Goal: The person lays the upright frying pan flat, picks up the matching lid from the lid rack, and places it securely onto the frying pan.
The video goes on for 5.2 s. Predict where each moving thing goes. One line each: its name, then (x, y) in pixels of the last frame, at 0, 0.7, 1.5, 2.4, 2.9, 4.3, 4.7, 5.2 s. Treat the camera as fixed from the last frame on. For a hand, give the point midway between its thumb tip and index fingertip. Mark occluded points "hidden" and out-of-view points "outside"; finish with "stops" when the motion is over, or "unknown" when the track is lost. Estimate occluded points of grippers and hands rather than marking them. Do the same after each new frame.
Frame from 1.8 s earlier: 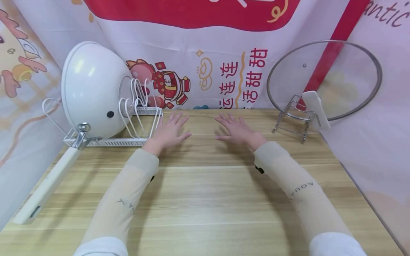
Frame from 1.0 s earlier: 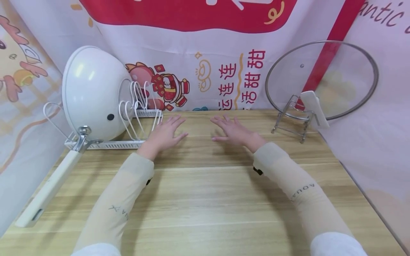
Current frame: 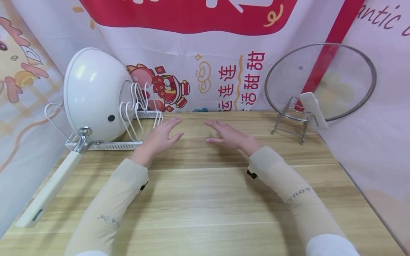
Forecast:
left hand: (180, 126) (175, 127) (163, 130) (146, 127) (136, 123) (136, 116) stops
right hand: (202, 130) (197, 130) (188, 132) (180, 131) (170, 133) (149, 141) (146, 140) (145, 141)

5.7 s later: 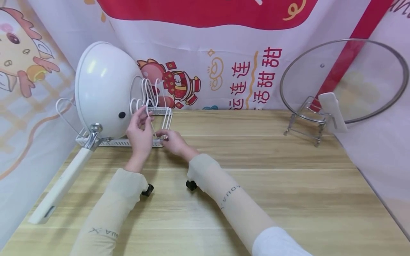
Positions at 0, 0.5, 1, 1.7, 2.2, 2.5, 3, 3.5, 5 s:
white frying pan: (107, 92) (108, 92) (109, 92) (112, 92) (114, 93) (115, 93) (117, 94) (119, 94) (124, 96)
white wire pan rack: (122, 127) (122, 127) (122, 128) (124, 128) (126, 128) (126, 128) (128, 129) (130, 129) (133, 131)
left hand: (145, 111) (146, 112) (147, 112) (150, 112) (152, 112) (152, 112) (155, 113) (157, 113) (161, 115)
right hand: (156, 138) (155, 137) (156, 137) (158, 138) (160, 138) (160, 139) (162, 139) (164, 140) (167, 141)

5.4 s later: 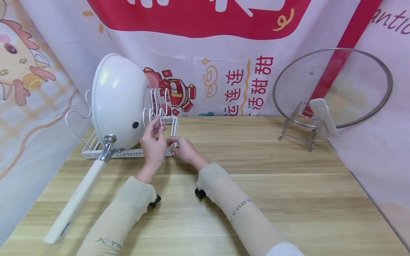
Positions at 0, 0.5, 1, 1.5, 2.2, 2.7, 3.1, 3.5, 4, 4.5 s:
white frying pan: (121, 102) (122, 103) (125, 102) (127, 103) (129, 104) (131, 104) (132, 104) (133, 104) (135, 104) (137, 104)
white wire pan rack: (129, 137) (131, 138) (132, 137) (133, 137) (135, 138) (137, 138) (137, 138) (138, 138) stops
left hand: (158, 121) (160, 121) (162, 121) (164, 121) (166, 121) (168, 121) (170, 122) (171, 122) (173, 121) (174, 121)
right hand: (164, 146) (166, 146) (167, 146) (169, 146) (172, 147) (173, 147) (174, 147) (176, 147) stops

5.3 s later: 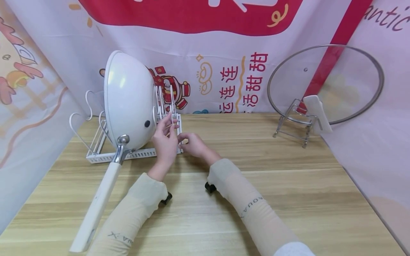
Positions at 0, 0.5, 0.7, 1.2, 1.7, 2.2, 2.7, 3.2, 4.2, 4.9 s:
white frying pan: (131, 102) (132, 101) (133, 101) (134, 101) (134, 101) (136, 101) (137, 100) (139, 99) stops
left hand: (170, 118) (171, 118) (172, 117) (173, 116) (174, 116) (174, 115) (175, 115) (176, 113) stops
right hand: (174, 144) (175, 142) (176, 142) (177, 141) (178, 141) (179, 140) (180, 139) (180, 138) stops

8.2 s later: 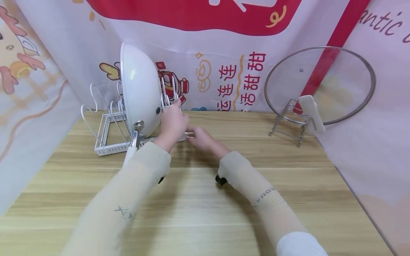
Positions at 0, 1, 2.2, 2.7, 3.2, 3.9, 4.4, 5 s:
left hand: (179, 107) (181, 109) (155, 125) (132, 132) (122, 136) (126, 140) (131, 151) (137, 160)
right hand: (181, 133) (179, 138) (166, 158) (159, 168) (150, 173) (143, 184) (136, 186) (128, 192)

